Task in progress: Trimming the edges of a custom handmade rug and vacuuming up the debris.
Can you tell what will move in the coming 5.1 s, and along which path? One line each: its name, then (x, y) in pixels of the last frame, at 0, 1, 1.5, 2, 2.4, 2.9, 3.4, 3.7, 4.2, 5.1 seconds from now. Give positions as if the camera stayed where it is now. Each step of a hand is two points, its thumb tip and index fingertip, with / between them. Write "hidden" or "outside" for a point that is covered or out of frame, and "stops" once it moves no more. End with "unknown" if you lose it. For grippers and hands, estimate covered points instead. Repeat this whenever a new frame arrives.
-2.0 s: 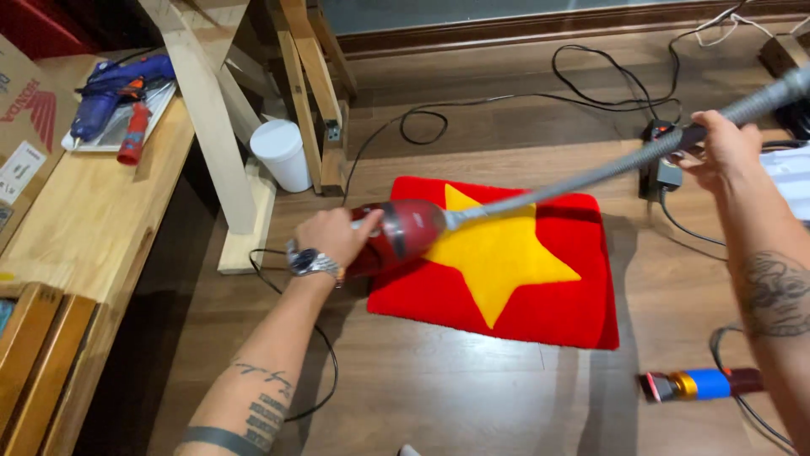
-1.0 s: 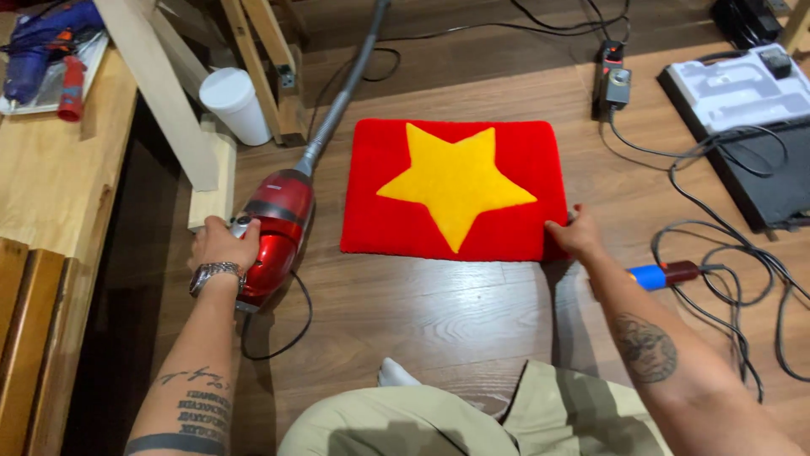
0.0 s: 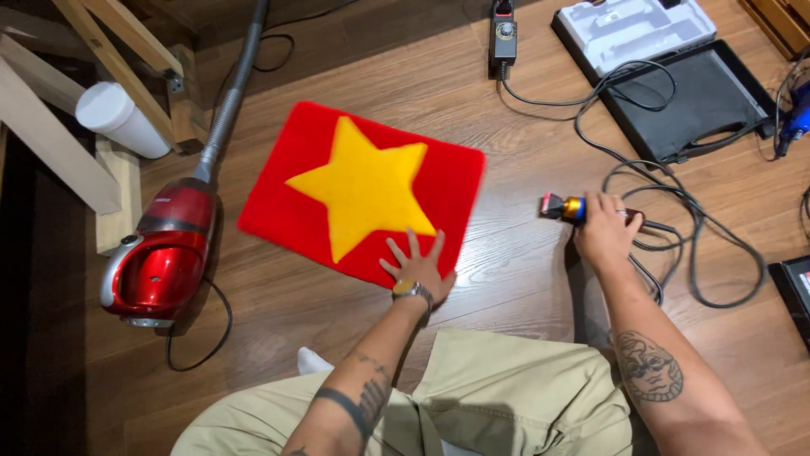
red rug with yellow star: (362, 193) (400, 197) (409, 246) (401, 239) (401, 234) (399, 227) (399, 222) (397, 225) (399, 240) (402, 256)
corded electric trimmer with blue band: (582, 209) (598, 215) stops
left hand: (454, 274)/(440, 234) (349, 290)/(349, 269) (313, 279)/(301, 267) (307, 282)/(288, 277) (309, 280)/(288, 267) (307, 283)/(291, 288) (312, 269)/(290, 247) (359, 279)/(348, 245) (363, 262)/(348, 262) (352, 212)/(337, 192)
right hand: (583, 228)/(585, 196) (470, 256)/(468, 226) (518, 257)/(521, 234) (504, 246)/(516, 217) (495, 280)/(490, 231) (522, 269)/(515, 238) (512, 286)/(515, 250) (505, 250)/(511, 248) (481, 247)/(496, 232) (426, 197)/(436, 173)

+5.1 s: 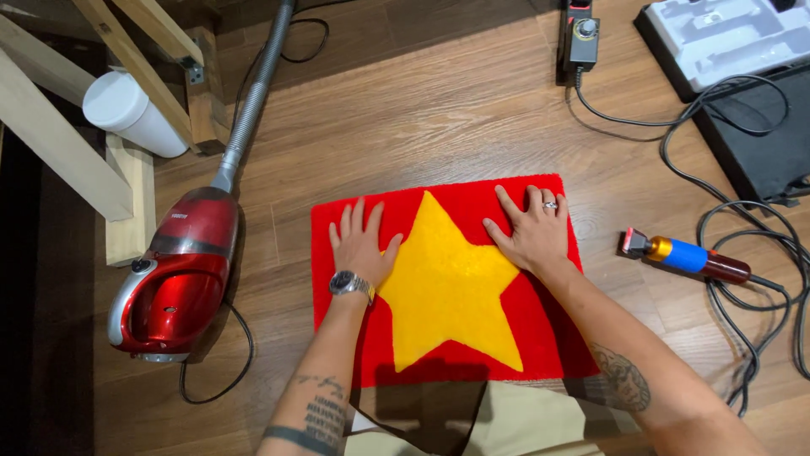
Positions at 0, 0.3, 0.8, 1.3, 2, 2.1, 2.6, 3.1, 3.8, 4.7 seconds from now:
red rug with yellow star: (445, 281) (446, 279) (447, 277) (446, 276) (445, 275) (446, 276) (444, 278) (444, 279) (423, 286) (508, 272)
left hand: (397, 233)/(379, 205) (392, 217)/(391, 199) (377, 207)/(362, 189) (347, 220)/(319, 216) (324, 217)/(316, 199) (324, 223)/(316, 202) (324, 232)/(326, 205) (326, 228)/(317, 205) (333, 237)/(322, 191) (558, 363)/(560, 318)
right hand: (486, 222)/(499, 190) (486, 218)/(490, 181) (487, 213)/(485, 177) (485, 213)/(483, 174) (484, 213)/(483, 174) (485, 214)/(485, 174) (481, 211)/(487, 174) (482, 213)/(483, 175) (499, 269)/(510, 232) (579, 262)/(575, 262)

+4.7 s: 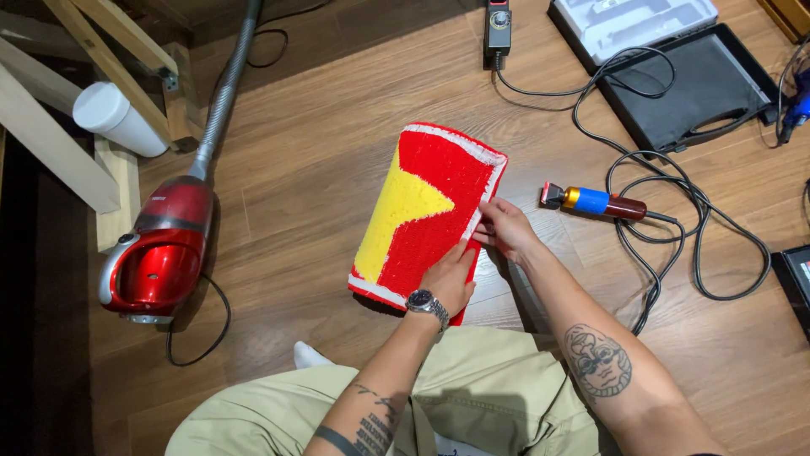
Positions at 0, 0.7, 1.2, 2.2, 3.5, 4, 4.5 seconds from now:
red handheld vacuum with gray hose: (167, 241) (167, 241) (167, 241) (167, 241) (167, 241) (177, 230) (190, 245)
red rug with yellow star: (425, 218) (395, 205) (387, 190) (396, 183) (385, 166) (385, 172) (382, 173)
left hand: (471, 287)/(472, 251) (393, 271)/(395, 263) (389, 251)/(376, 229) (280, 153)/(281, 164) (331, 275)/(329, 270) (169, 241)/(155, 238) (141, 246)/(137, 271)
right hand: (482, 203)/(481, 205) (490, 197)/(487, 189) (463, 244)/(465, 233) (462, 184)/(454, 174) (468, 245)/(477, 229) (459, 236)/(470, 214) (415, 293)/(411, 256)

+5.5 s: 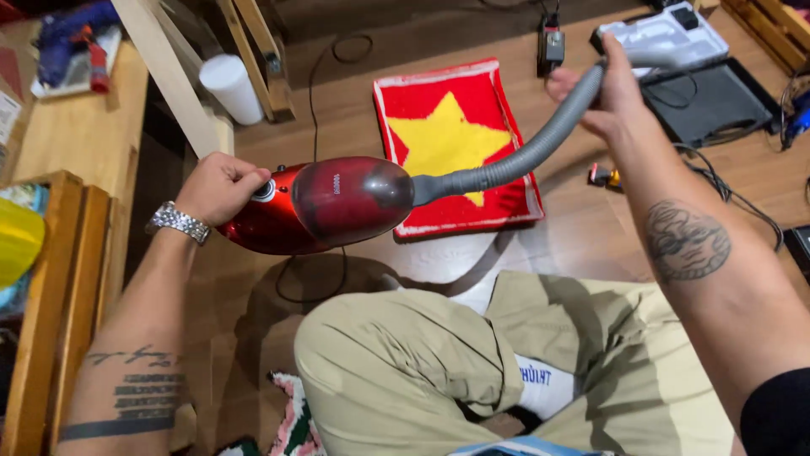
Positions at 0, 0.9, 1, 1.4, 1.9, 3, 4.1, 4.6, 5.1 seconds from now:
red handheld vacuum with gray hose: (323, 205) (334, 238) (328, 236) (325, 238) (315, 231) (304, 236) (317, 238) stops
red rug with yellow star: (456, 146) (456, 146) (456, 146) (456, 146) (456, 146) (446, 137) (446, 138) (430, 135) (425, 125)
left hand: (259, 177)/(256, 190) (312, 218)/(295, 217) (309, 219)/(291, 216) (312, 220)/(293, 213) (387, 211)/(380, 211) (384, 218)/(381, 218) (489, 248)/(491, 223) (417, 208)/(420, 202) (430, 180)/(409, 174)
right hand: (614, 34)/(573, 68) (433, 204)/(435, 198) (422, 205)/(425, 200) (443, 196)/(452, 199) (417, 202)/(422, 206) (554, 198)/(572, 205) (526, 203)/(530, 198) (461, 203)/(459, 195) (486, 155)/(494, 156)

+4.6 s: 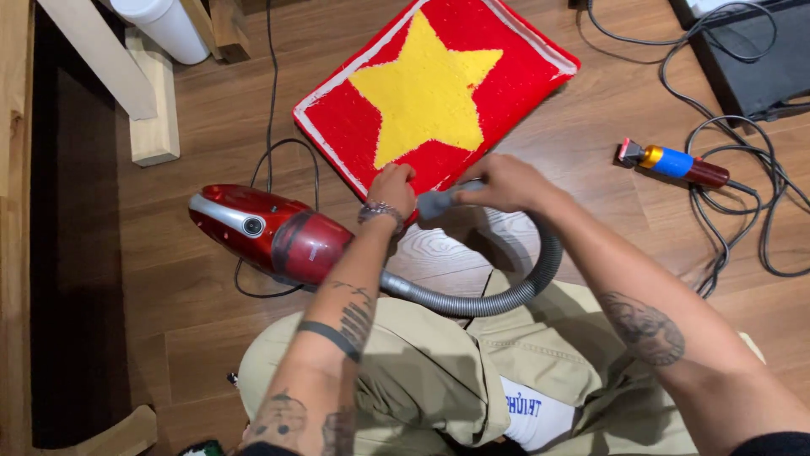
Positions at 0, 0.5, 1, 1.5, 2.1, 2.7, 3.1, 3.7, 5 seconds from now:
red handheld vacuum with gray hose: (278, 236) (281, 224) (276, 222) (289, 210) (291, 206) (298, 204) (288, 203) (280, 206) (288, 208)
red rug with yellow star: (428, 91) (416, 71) (422, 60) (427, 60) (433, 59) (437, 69) (447, 92) (442, 88) (484, 94)
left hand: (408, 187)/(413, 178) (425, 155)/(399, 144) (401, 162)/(382, 119) (427, 133)/(406, 115) (426, 145)/(391, 101) (514, 182)/(517, 176) (488, 214)/(468, 201) (454, 214)/(404, 149) (445, 204)/(423, 125)
right hand: (459, 201)/(458, 186) (496, 130)/(507, 129) (535, 103)/(556, 106) (478, 139)/(491, 143) (573, 140)/(588, 149) (608, 113)/(609, 123) (488, 140)/(493, 136) (484, 125)/(502, 124) (502, 146)/(515, 142)

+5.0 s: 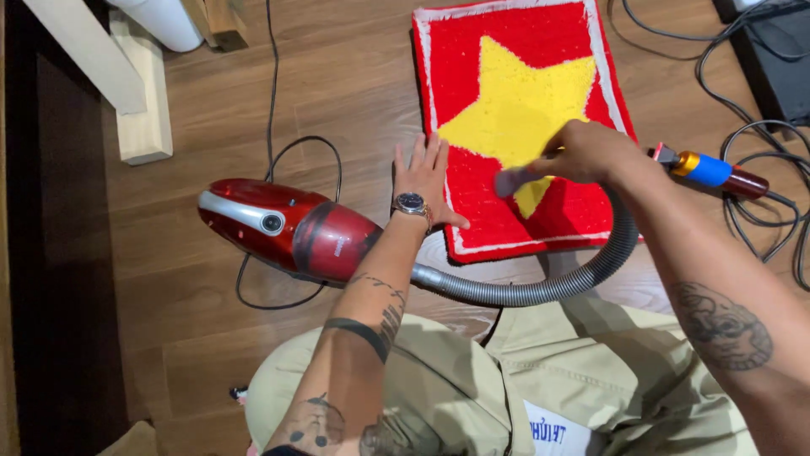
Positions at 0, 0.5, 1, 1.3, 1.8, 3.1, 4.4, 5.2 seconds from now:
red handheld vacuum with gray hose: (295, 232) (285, 249) (285, 266) (289, 269) (302, 268) (335, 260) (343, 259) (337, 253)
red rug with yellow star: (524, 120) (526, 136) (537, 156) (530, 151) (535, 149) (539, 117) (557, 117) (537, 117)
left hand: (465, 228)/(443, 142) (453, 264)/(443, 199) (456, 274)/(449, 212) (448, 264)/(444, 207) (459, 265)/(449, 214) (542, 264)/(544, 235) (469, 240)/(486, 207) (471, 223)/(476, 201)
right hand: (531, 170)/(544, 163) (516, 231)/(524, 226) (503, 283)/(507, 273) (572, 277)/(586, 272) (594, 277)/(604, 273) (645, 288)/(644, 273) (529, 261)/(530, 251) (556, 220)/(562, 215)

